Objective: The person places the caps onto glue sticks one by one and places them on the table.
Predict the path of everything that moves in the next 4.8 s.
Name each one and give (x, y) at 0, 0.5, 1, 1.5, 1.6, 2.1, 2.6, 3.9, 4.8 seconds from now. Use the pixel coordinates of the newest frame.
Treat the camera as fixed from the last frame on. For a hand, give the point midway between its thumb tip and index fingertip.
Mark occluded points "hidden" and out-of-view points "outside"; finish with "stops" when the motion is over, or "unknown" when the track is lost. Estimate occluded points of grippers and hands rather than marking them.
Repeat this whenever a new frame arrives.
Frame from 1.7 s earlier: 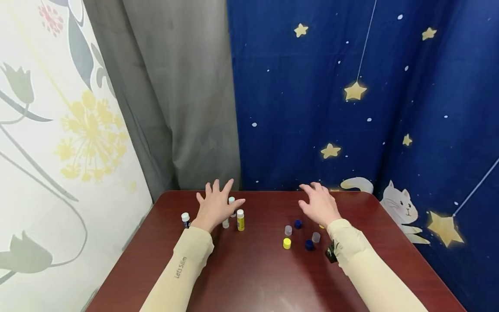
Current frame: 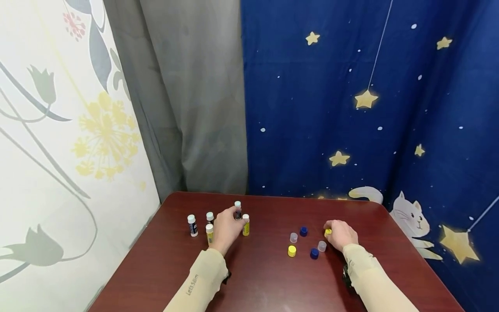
yellow glue stick: (246, 225) (246, 224) (246, 222) (246, 222) (246, 222) (246, 220) (246, 221) (257, 211) (263, 217)
yellow cap: (328, 232) (329, 232) (332, 224) (331, 225) (331, 225) (332, 222) (329, 213) (303, 201) (287, 212)
left hand: (241, 215) (242, 218) (244, 220) (243, 223) (243, 224) (243, 221) (244, 222) (253, 211) (256, 216)
right hand: (321, 233) (322, 231) (324, 224) (325, 225) (325, 225) (326, 221) (322, 212) (296, 200) (280, 212)

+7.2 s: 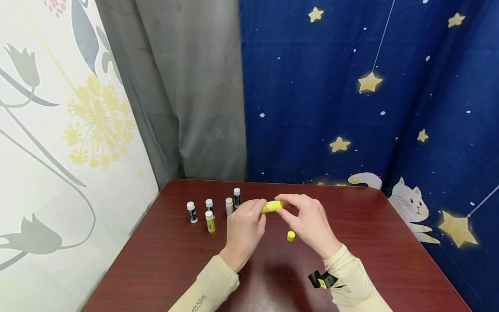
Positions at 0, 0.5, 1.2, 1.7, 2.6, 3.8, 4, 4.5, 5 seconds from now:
yellow glue stick: (267, 207) (267, 208) (266, 208) (264, 203) (287, 184) (351, 181) (360, 184) (371, 195) (385, 203)
yellow cap: (277, 205) (275, 206) (272, 206) (273, 200) (302, 180) (363, 174) (371, 176) (379, 188) (392, 195)
left hand: (262, 208) (262, 208) (260, 208) (258, 201) (254, 202) (252, 207) (251, 207) (250, 210) (248, 202)
right hand: (272, 206) (270, 208) (268, 207) (266, 201) (294, 181) (355, 175) (364, 178) (372, 189) (385, 195)

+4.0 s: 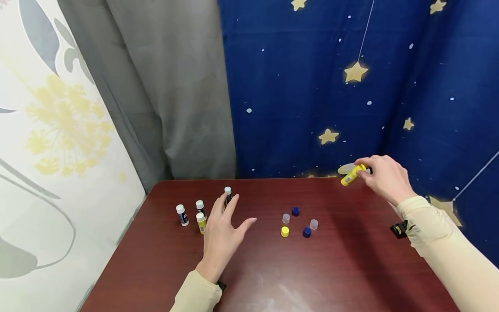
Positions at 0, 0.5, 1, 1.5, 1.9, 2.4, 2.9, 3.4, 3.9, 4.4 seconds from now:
yellow glue stick: (350, 177) (361, 187) (375, 193) (383, 200) (385, 204) (385, 207) stops
yellow cap: (360, 168) (369, 179) (381, 184) (388, 191) (389, 196) (389, 198) (389, 198) hidden hidden hidden
right hand: (354, 171) (362, 180) (374, 185) (383, 192) (383, 197) (384, 198) (384, 197) (382, 186) (370, 173) (346, 169)

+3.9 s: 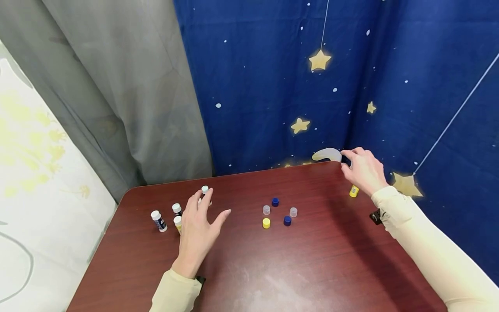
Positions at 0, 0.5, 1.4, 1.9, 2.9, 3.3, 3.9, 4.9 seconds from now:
translucent gray cap: (293, 211) (293, 211) (293, 211) (293, 211) (294, 212) (295, 212) (296, 209) (307, 205)
left hand: (215, 201) (215, 200) (213, 201) (206, 205) (196, 212) (195, 214) (186, 216) (195, 200)
right hand: (339, 158) (317, 157) (280, 182) (283, 189) (287, 208) (288, 214) (289, 211) (300, 206)

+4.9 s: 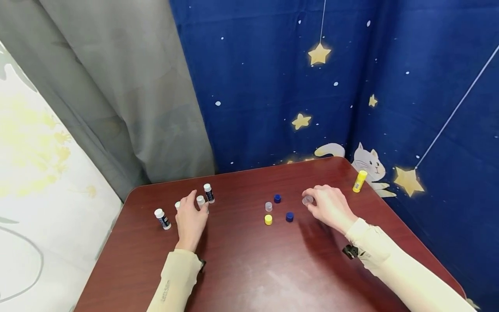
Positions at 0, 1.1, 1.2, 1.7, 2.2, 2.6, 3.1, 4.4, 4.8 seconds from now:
gray-white glue stick: (201, 203) (200, 196) (200, 196) (202, 197) (206, 199) (209, 198) (207, 196) (208, 196) (213, 193)
translucent gray cap: (307, 200) (311, 207) (311, 208) (308, 211) (308, 213) (307, 213) (306, 205) (293, 182) (278, 172)
left hand: (196, 197) (198, 194) (199, 196) (199, 200) (205, 203) (208, 199) (205, 197) (209, 196) (214, 191)
right hand: (301, 202) (304, 208) (304, 209) (301, 212) (300, 214) (300, 213) (299, 206) (287, 184) (272, 172)

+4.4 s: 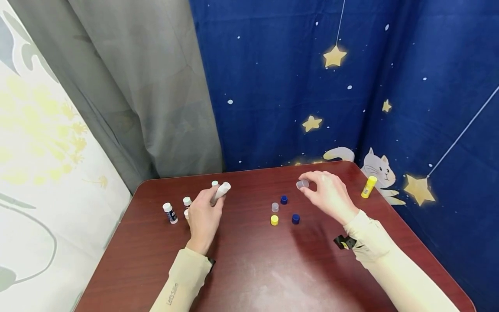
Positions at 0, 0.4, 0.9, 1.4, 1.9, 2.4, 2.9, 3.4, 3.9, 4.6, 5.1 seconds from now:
gray-white glue stick: (220, 192) (225, 190) (226, 181) (230, 180) (233, 178) (236, 178) (239, 178) stops
translucent gray cap: (302, 184) (287, 173) (275, 167) (265, 168) (257, 170) (251, 171) (249, 174) (250, 176) stops
left hand: (217, 192) (222, 188) (223, 180) (226, 179) (229, 177) (231, 177) (233, 178) (234, 180) stops
right hand: (296, 186) (281, 172) (269, 166) (259, 167) (252, 169) (245, 170) (243, 173) (243, 175) (244, 176) stops

